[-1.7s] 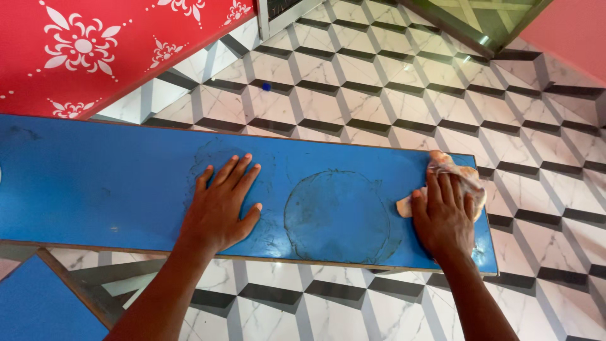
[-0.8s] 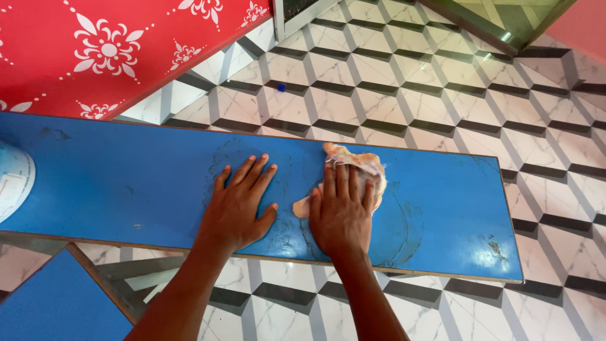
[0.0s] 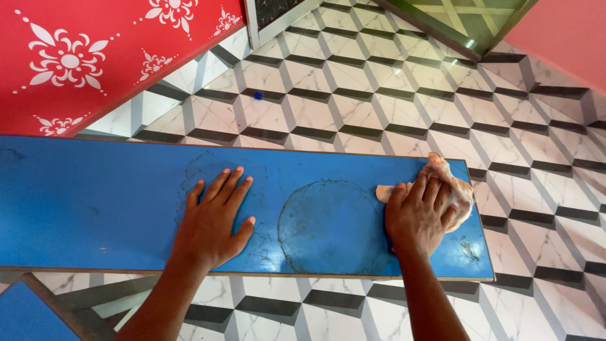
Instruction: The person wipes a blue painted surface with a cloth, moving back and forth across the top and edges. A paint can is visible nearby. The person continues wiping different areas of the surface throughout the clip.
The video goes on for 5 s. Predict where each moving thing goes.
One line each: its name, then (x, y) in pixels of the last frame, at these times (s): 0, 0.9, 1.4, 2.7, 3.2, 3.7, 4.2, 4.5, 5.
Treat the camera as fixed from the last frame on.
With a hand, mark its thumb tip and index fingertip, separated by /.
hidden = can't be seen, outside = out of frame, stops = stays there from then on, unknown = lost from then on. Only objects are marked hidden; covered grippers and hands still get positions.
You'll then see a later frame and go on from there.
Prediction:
floral patterned wiping cloth: (437, 191) (332, 166) (452, 195) (295, 182) (262, 164) (221, 170) (187, 168) (182, 187) (177, 184)
left hand: (249, 221)/(247, 179) (250, 217)/(247, 178) (247, 215)/(244, 176) (217, 209)/(211, 175) (170, 181)/(170, 169) (131, 170)/(116, 151) (134, 170)/(113, 147) (120, 168)/(118, 165) (105, 183)/(102, 166)
right hand: (402, 185)/(429, 170) (305, 177)/(315, 148) (419, 197)/(439, 177) (261, 200)/(279, 171) (232, 178)/(251, 150) (195, 186)/(209, 157) (156, 193)/(172, 161) (140, 208)/(161, 175) (142, 206)/(171, 175)

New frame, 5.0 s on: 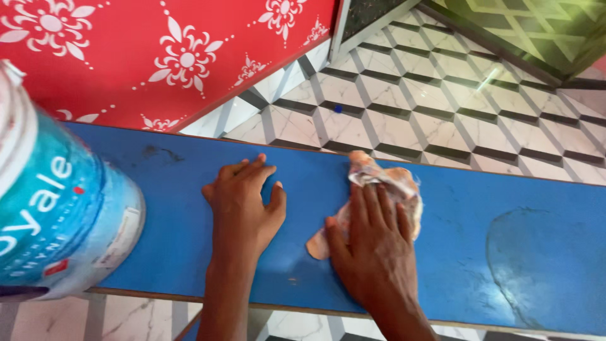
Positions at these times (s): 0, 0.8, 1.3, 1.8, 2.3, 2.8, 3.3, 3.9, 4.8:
floral patterned wiping cloth: (377, 197) (353, 156) (421, 203) (396, 191) (402, 181) (345, 197) (346, 197) (331, 208) (222, 300)
left hand: (278, 187)/(273, 167) (226, 170)/(217, 152) (280, 166)/(273, 168) (277, 165)/(267, 139) (281, 169)/(269, 163) (262, 191)/(255, 179) (232, 270)/(197, 249) (227, 270)/(204, 257) (162, 281)/(161, 267)
right hand: (333, 221)/(361, 186) (327, 174)/(337, 146) (370, 224)/(400, 191) (361, 217)/(374, 180) (360, 209)/(382, 172) (305, 236)/(319, 191) (312, 229)/(317, 193) (307, 240)/(305, 209) outside/(193, 338)

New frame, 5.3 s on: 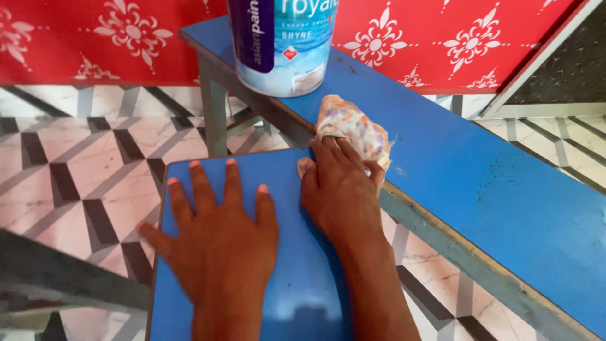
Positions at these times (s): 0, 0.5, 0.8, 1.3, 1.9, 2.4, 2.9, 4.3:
floral patterned wiping cloth: (350, 138) (258, 163) (331, 163) (310, 197) (270, 187) (259, 189) (334, 322) (381, 317)
left hand: (261, 194)/(225, 159) (208, 201)/(191, 170) (212, 195)/(181, 171) (216, 196)/(172, 185) (200, 250)/(172, 217) (188, 239)/(176, 229) (182, 235)/(184, 259) (176, 322)/outside
right hand: (310, 168)/(316, 144) (215, 199)/(206, 160) (273, 181)/(293, 140) (258, 223)/(265, 187) (238, 222)/(227, 182) (215, 239)/(210, 203) outside/(266, 286) outside/(334, 285)

